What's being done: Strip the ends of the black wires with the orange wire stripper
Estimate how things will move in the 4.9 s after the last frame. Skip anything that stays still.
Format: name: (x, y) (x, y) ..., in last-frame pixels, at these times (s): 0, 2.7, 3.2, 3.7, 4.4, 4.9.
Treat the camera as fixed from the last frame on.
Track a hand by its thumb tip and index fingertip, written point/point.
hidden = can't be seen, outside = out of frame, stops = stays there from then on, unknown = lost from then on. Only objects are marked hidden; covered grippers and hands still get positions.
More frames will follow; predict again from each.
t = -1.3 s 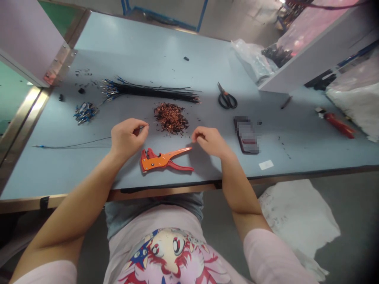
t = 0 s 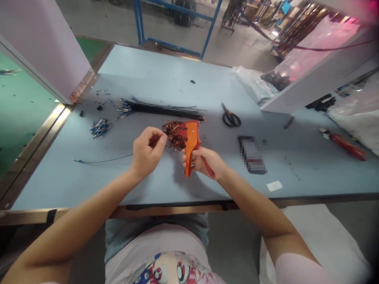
orange wire stripper: (192, 143) (197, 149) (188, 151) stops
single black wire with blue tip: (121, 158) (132, 153) (127, 155) stops
left hand: (164, 137)/(164, 140) (158, 140)/(156, 139) (166, 143)/(167, 145) (169, 148)/(170, 149) stops
right hand: (193, 154)/(184, 152) (192, 161)/(185, 162) (189, 163)/(181, 166) (189, 166)/(183, 168) (187, 166)/(186, 169) (188, 163)/(188, 166)

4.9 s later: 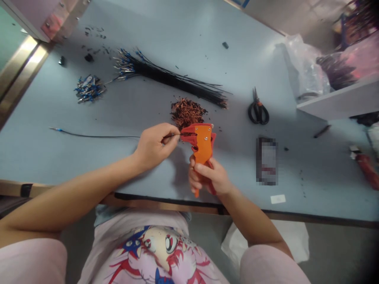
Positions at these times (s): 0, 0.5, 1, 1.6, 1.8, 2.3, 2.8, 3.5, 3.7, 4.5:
orange wire stripper: (203, 151) (207, 152) (179, 169) (191, 171) (191, 171) (191, 171) (191, 171) (208, 150) (212, 146) (206, 150)
single black wire with blue tip: (120, 136) (102, 132) (108, 134) (125, 140) (134, 138) (116, 130) (118, 129) (111, 132) (111, 131) (125, 142)
left hand: (176, 136)/(178, 139) (162, 117)/(162, 120) (172, 131)/(172, 133) (187, 163)/(179, 166) (188, 165)/(183, 169) (175, 137)/(175, 140) (174, 133)/(173, 136) (168, 122)/(166, 125) (168, 124)/(169, 125) (185, 143)/(182, 144)
right hand: (197, 165)/(194, 165) (200, 174)/(195, 164) (180, 178)/(184, 160) (199, 161)/(193, 163) (202, 162)/(198, 168) (225, 143)/(219, 133) (194, 165)/(194, 152) (209, 169)/(205, 154) (215, 160)/(199, 151) (206, 153)/(192, 152)

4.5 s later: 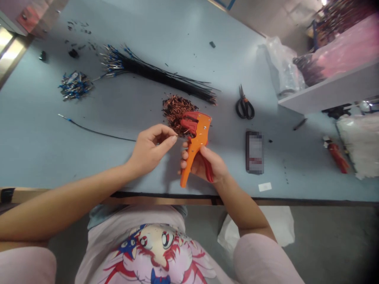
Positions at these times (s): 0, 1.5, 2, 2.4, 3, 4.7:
orange wire stripper: (198, 143) (197, 152) (208, 133) (208, 136) (202, 145) (205, 144)
single black wire with blue tip: (117, 138) (126, 143) (97, 136) (94, 145) (128, 147) (142, 155)
left hand: (177, 137)/(175, 138) (186, 153)/(190, 153) (166, 131)/(169, 132) (164, 133)/(165, 134) (180, 149)/(178, 144) (228, 225)/(222, 205)
right hand: (198, 146)/(185, 146) (197, 159)/(189, 168) (213, 130)/(198, 139) (208, 141)/(203, 140) (190, 156)/(191, 146) (194, 157)/(195, 153)

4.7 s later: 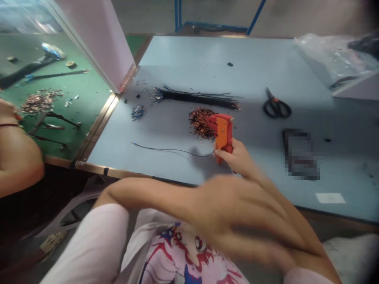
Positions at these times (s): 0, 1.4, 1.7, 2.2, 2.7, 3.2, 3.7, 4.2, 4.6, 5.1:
orange wire stripper: (223, 137) (216, 128) (213, 138) (215, 138) (215, 141) (214, 141) (216, 136) (214, 140) stops
single black wire with blue tip: (175, 150) (138, 152) (150, 142) (153, 142) stops
left hand: (249, 201)/(246, 190) (186, 126)/(191, 126) (188, 126)/(190, 126) (193, 128)/(194, 131) (194, 129)/(196, 132) (194, 132)/(195, 134) (191, 129)/(191, 130) (193, 129)/(195, 131) stops
right hand: (216, 151)/(218, 148) (211, 139)/(209, 136) (209, 151)/(206, 146) (208, 154)/(205, 149) (208, 153)/(207, 153) (207, 152)/(211, 157) (211, 150)/(209, 149) (210, 155)/(205, 153) stops

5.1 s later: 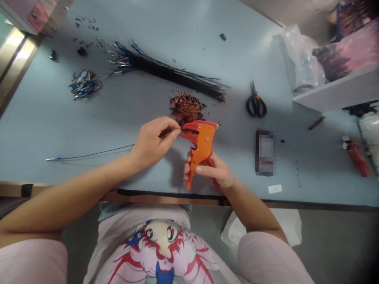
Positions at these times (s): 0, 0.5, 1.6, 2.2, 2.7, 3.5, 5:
orange wire stripper: (203, 148) (204, 148) (208, 145) (217, 137) (206, 145) (187, 161) (183, 161)
single black wire with blue tip: (117, 148) (117, 148) (119, 148) (110, 150) (102, 145) (127, 141) (106, 131)
left hand: (178, 131)/(179, 133) (177, 131)/(179, 135) (177, 133)/(179, 135) (172, 130)/(172, 132) (145, 96)/(149, 97) (187, 153)/(184, 155) (168, 116)/(166, 121)
right hand: (195, 169)/(189, 161) (195, 166)/(190, 162) (195, 162)/(203, 168) (215, 151)/(204, 143) (194, 166)/(194, 152) (200, 154)/(195, 154) (195, 170)/(190, 157)

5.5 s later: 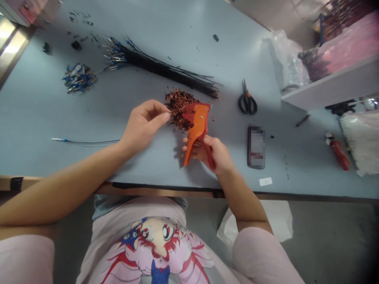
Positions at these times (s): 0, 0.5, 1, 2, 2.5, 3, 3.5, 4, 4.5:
orange wire stripper: (198, 129) (196, 138) (197, 141) (197, 140) (212, 129) (206, 130) (205, 130) (201, 131) (200, 131)
single black wire with blue tip: (113, 141) (124, 148) (118, 152) (119, 153) (64, 165) (69, 129) (67, 130) (54, 140) (136, 85)
left hand: (170, 116)/(167, 116) (182, 132)/(176, 134) (191, 142)/(186, 141) (191, 143)/(189, 140) (172, 122)/(174, 123) (136, 108)/(135, 107) (117, 91)/(111, 87) (117, 87)/(114, 83) (132, 91)/(134, 89)
right hand: (202, 138)/(190, 135) (197, 154)/(183, 147) (202, 156)/(185, 153) (191, 153)/(192, 158) (211, 143)/(199, 142) (204, 146)/(192, 140) (202, 148)/(191, 140) (198, 148)/(189, 140) (196, 148)/(188, 140)

